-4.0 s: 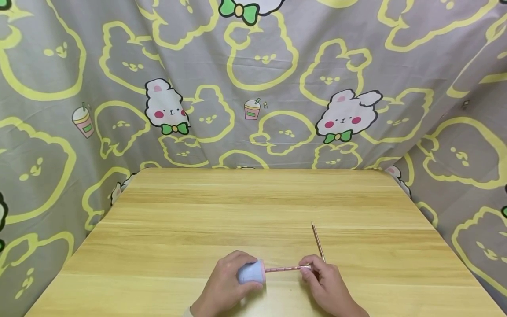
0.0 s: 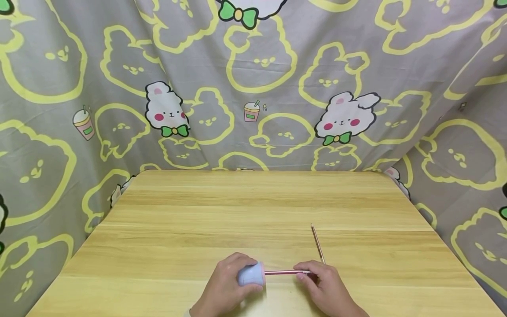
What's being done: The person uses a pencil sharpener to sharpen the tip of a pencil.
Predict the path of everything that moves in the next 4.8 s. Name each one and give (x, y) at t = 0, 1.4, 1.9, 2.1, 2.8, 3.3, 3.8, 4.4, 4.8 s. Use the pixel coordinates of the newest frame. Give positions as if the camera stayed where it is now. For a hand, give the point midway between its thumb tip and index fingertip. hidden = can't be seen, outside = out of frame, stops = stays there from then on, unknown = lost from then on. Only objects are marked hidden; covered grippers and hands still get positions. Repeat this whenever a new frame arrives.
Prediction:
red striped pencil: (284, 272) (300, 258) (316, 243) (324, 242) (341, 232) (345, 235) (346, 240) (340, 246) (340, 246)
right hand: (296, 276) (311, 266) (323, 258) (328, 255) (343, 244) (347, 245) (350, 251) (345, 258) (343, 258)

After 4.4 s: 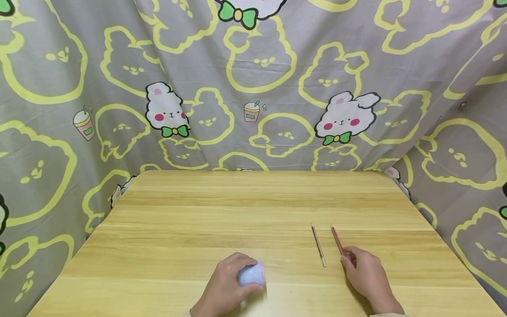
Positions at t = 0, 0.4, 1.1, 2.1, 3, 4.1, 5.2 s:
red striped pencil: (318, 245) (318, 245) (318, 245) (318, 245) (319, 249) (319, 253) (312, 255)
right hand: (345, 257) (344, 258) (344, 258) (334, 256) (317, 270) (324, 271) (325, 273)

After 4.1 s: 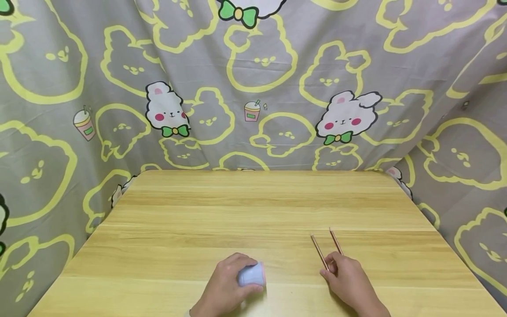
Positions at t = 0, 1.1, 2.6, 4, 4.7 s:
red striped pencil: (320, 254) (313, 256) (313, 248) (291, 271) (285, 276)
right hand: (325, 271) (326, 274) (324, 263) (304, 276) (299, 281)

